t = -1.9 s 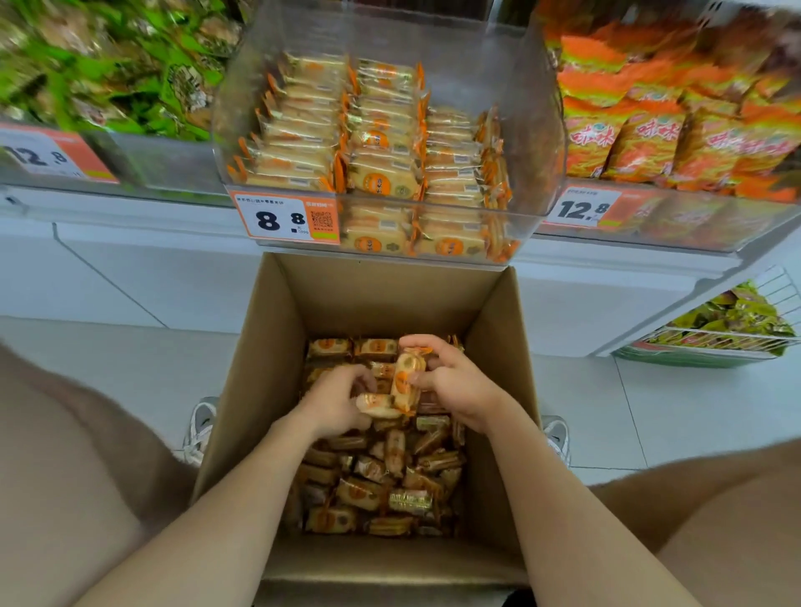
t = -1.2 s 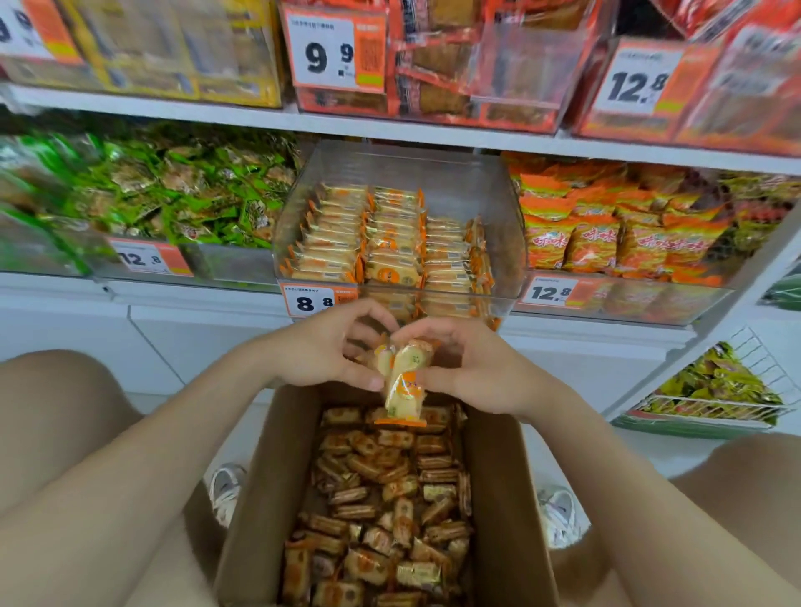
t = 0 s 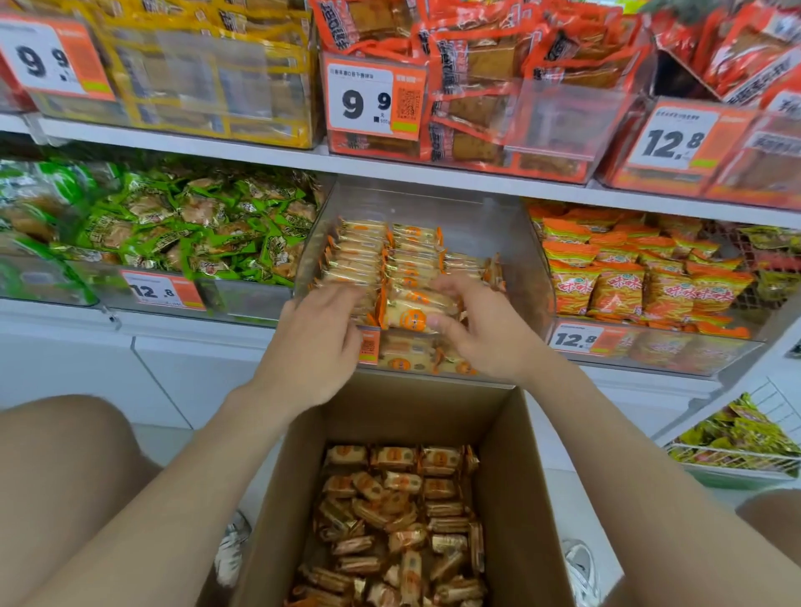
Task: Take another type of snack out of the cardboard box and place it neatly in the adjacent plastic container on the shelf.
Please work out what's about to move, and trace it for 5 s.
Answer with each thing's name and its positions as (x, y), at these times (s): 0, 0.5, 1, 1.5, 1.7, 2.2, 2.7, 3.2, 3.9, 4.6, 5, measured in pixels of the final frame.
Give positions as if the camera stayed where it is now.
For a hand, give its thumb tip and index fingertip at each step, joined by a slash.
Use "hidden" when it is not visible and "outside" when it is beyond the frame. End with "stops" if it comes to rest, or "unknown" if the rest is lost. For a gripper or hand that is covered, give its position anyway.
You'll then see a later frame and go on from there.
yellow-orange snack packet: hidden hidden hidden hidden hidden hidden hidden (409, 553) (448, 433) (448, 380) (463, 325)
yellow-orange snack packet: hidden hidden hidden hidden hidden hidden hidden (380, 560) (409, 455) (410, 385) (459, 358)
left hand: (351, 319)/(362, 292) (361, 362)/(387, 291) (398, 314)/(388, 298) (396, 317)/(360, 277) (395, 320)/(360, 281) (389, 461)/(387, 458) (343, 589)/(355, 553) (389, 576)/(382, 550) (414, 490)/(417, 428) (430, 359)/(449, 350) (460, 335)/(455, 302)
right hand: (429, 319)/(432, 283) (418, 325)/(418, 300) (427, 321)/(436, 304) (393, 280)/(402, 245) (385, 289)/(390, 262) (413, 463)/(405, 463) (440, 583)/(424, 545) (404, 525)/(398, 523) (453, 421)/(437, 414) (470, 383)/(450, 352) (485, 319)/(471, 304)

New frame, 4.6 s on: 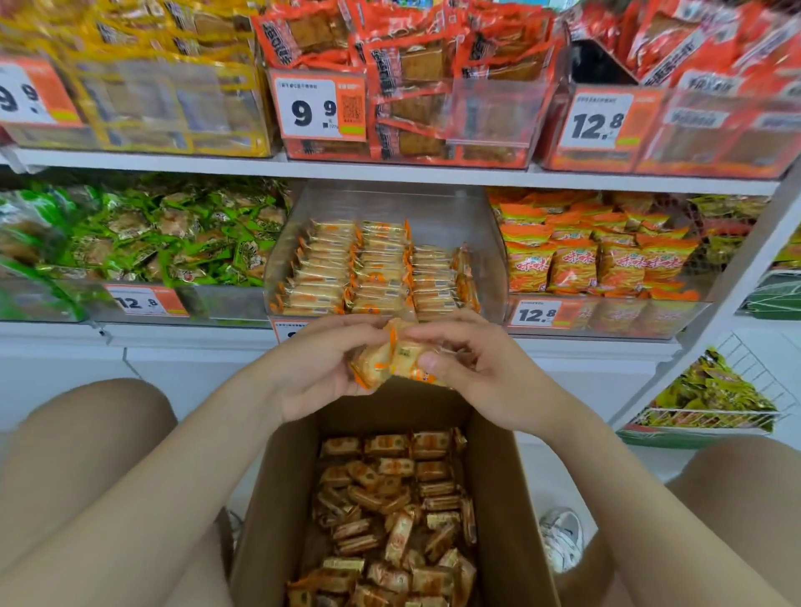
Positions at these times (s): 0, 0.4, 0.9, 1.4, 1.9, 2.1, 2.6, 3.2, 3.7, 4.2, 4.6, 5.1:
yellow-orange snack packet: (411, 358) (422, 307) (434, 244) (419, 239) (425, 237) (423, 239) (430, 244) (430, 244) (430, 244) (430, 244) (430, 244) hidden
yellow-orange snack packet: (373, 364) (415, 336) (425, 247) (424, 236) (423, 228) (422, 229) (429, 228) (429, 228) (429, 228) (429, 228) (429, 228) hidden
yellow-orange snack packet: hidden hidden hidden hidden hidden hidden (397, 528) (397, 528) (399, 513) (409, 443) (403, 362) (420, 267)
yellow-orange snack packet: hidden hidden hidden hidden hidden hidden hidden hidden hidden (381, 464) (368, 354) (398, 251)
left hand: (390, 339)/(408, 330) (413, 314)/(410, 286) (405, 249)/(387, 241) (406, 244)/(394, 223) (410, 245)/(394, 229) (401, 256)/(394, 239) (401, 403)/(375, 410) (357, 513)/(367, 472) (362, 514)/(370, 491) (380, 484)/(385, 453) (374, 389)/(386, 341) (409, 253)/(405, 228)
right hand: (424, 356)/(405, 330) (433, 297)/(425, 287) (433, 255)/(445, 241) (437, 257)/(428, 228) (444, 246)/(439, 231) (450, 248)/(443, 230) (415, 355)/(411, 370) (410, 532)/(395, 523) (398, 531)/(395, 513) (405, 456)/(400, 431) (406, 366)/(415, 353) (424, 267)/(420, 247)

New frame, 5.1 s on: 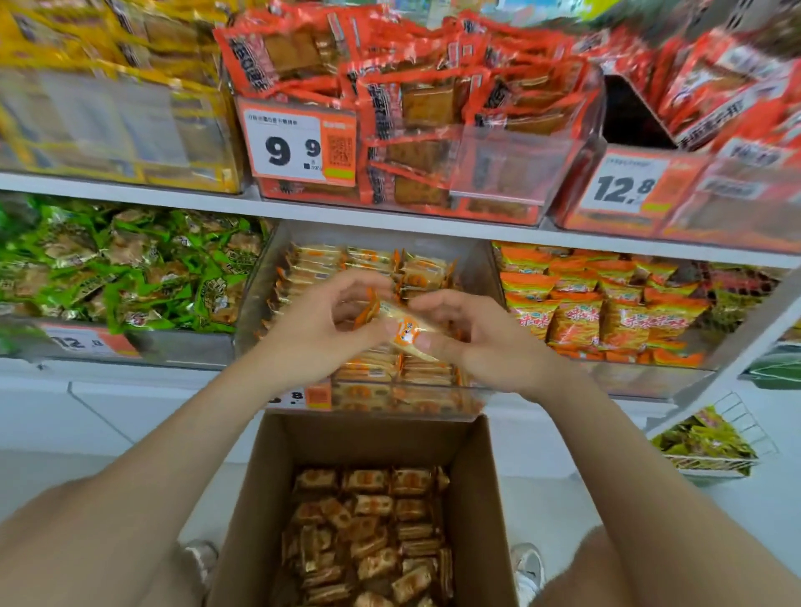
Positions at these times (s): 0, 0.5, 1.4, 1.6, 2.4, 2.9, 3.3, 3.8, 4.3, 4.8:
yellow-orange snack packet: (411, 334) (418, 284) (419, 279) (427, 292) (427, 292) (427, 292) (427, 292) (427, 292) (427, 292) hidden
yellow-orange snack packet: hidden hidden hidden hidden hidden (383, 522) (390, 490) (396, 460) (430, 409) (428, 303)
yellow-orange snack packet: hidden hidden hidden hidden hidden (348, 530) (358, 500) (371, 476) (391, 425) hidden
left hand: (398, 325)/(396, 288) (398, 308)/(384, 269) (390, 318)/(385, 299) (386, 403)/(366, 414) (307, 582)/(328, 539) (349, 526)/(339, 514) (353, 495)/(364, 489) (373, 442)/(373, 442) (412, 469)/(418, 383) (400, 341)/(388, 295)
right hand: (415, 338)/(411, 307) (444, 315)/(431, 271) (443, 300)/(440, 267) (406, 370)/(396, 364) (397, 595)/(407, 569) (376, 535)/(395, 484) (379, 521)/(386, 469) (378, 502)/(393, 428) (414, 445)/(421, 377) (435, 319)/(457, 290)

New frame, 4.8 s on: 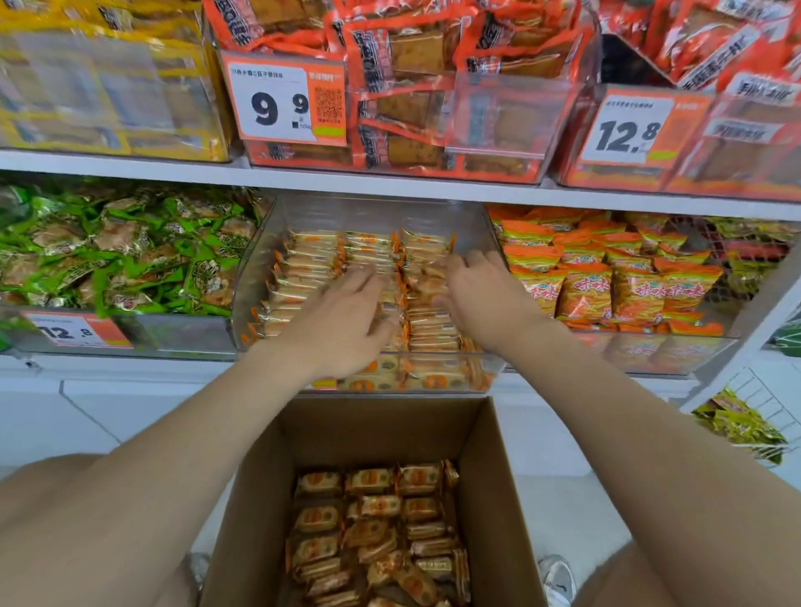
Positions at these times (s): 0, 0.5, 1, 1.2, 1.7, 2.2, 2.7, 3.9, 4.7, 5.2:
yellow-orange snack packet: hidden hidden hidden hidden hidden hidden (411, 512) (405, 399) (427, 318) (426, 318)
yellow-orange snack packet: hidden hidden hidden hidden hidden hidden outside (383, 379) hidden hidden
left hand: (401, 315)/(387, 271) (398, 322)/(385, 284) (386, 339)/(390, 323) (393, 427)/(373, 443) outside/(320, 602) outside outside/(349, 596) (402, 394)/(412, 343) (393, 338)/(385, 303) (382, 348)/(372, 318)
right hand: (438, 295)/(460, 266) (426, 299)/(437, 279) (465, 309)/(443, 288) (422, 384)/(407, 379) (410, 590)/(410, 583) (403, 591)/(383, 569) (404, 525)/(398, 487) (395, 400)/(393, 370) (443, 318)/(423, 287) (440, 328)/(437, 311)

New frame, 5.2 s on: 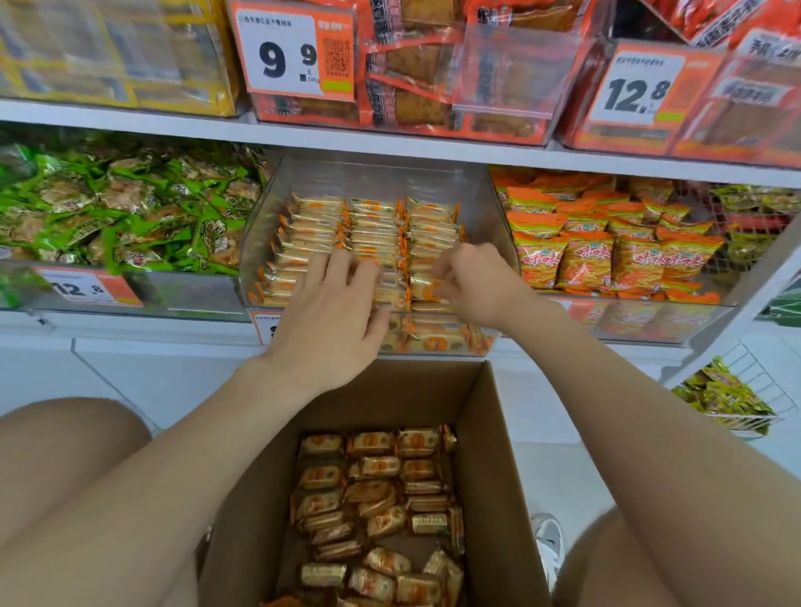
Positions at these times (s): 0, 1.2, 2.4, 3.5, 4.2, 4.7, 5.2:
yellow-orange snack packet: (428, 288) (454, 267) hidden hidden hidden hidden hidden
yellow-orange snack packets: hidden hidden (445, 322) (438, 300) (443, 318) stops
yellow-orange snack packet: hidden hidden hidden hidden hidden outside (392, 561)
left hand: (386, 305)/(376, 277) (308, 588)/(319, 566) (403, 352)/(397, 299) (416, 319)/(419, 277) (345, 514)/(349, 509) (323, 583)/(330, 565) (350, 525)/(351, 526)
right hand: (443, 291)/(440, 275) (415, 599)/(414, 570) (463, 338)/(449, 296) (475, 295)/(454, 301) (423, 498)/(420, 500) outside/(403, 588) (408, 547)/(401, 548)

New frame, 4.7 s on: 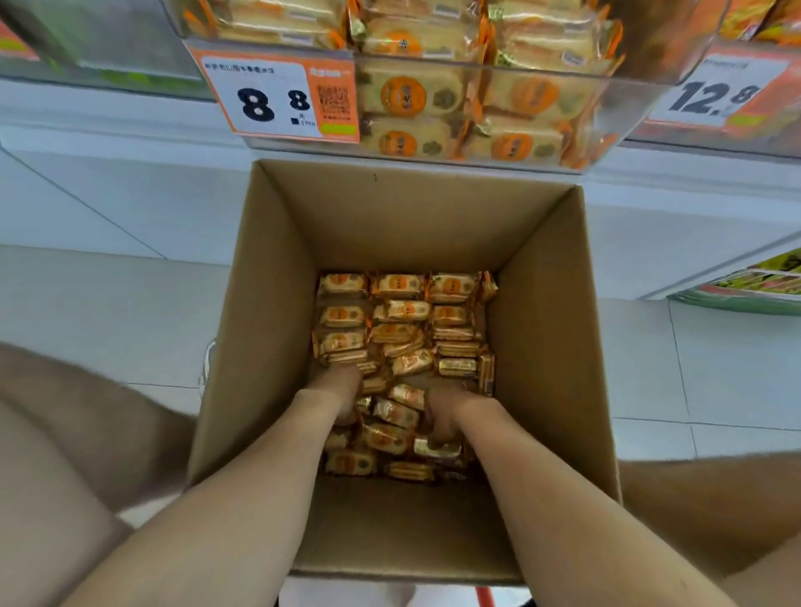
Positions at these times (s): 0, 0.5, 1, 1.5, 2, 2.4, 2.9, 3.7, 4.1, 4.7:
yellow-orange snack packet: (437, 448) (420, 402) (452, 313) (567, 67) outside (606, 24) (537, 28) hidden hidden hidden
yellow-orange snack packet: hidden (371, 397) (379, 316) (440, 25) outside outside outside outside outside outside
left hand: (350, 412)/(356, 397) (376, 367)/(377, 368) (377, 288)/(393, 274) (425, 32)/outside outside (530, 55)/(509, 38) outside outside outside (518, 150)/(496, 153)
right hand: (431, 445)/(428, 422) (438, 391)/(429, 390) (455, 286)/(456, 307) (595, 88)/(591, 53) outside (661, 4)/outside (609, 92)/(533, 76) outside outside (585, 100)/(580, 122)

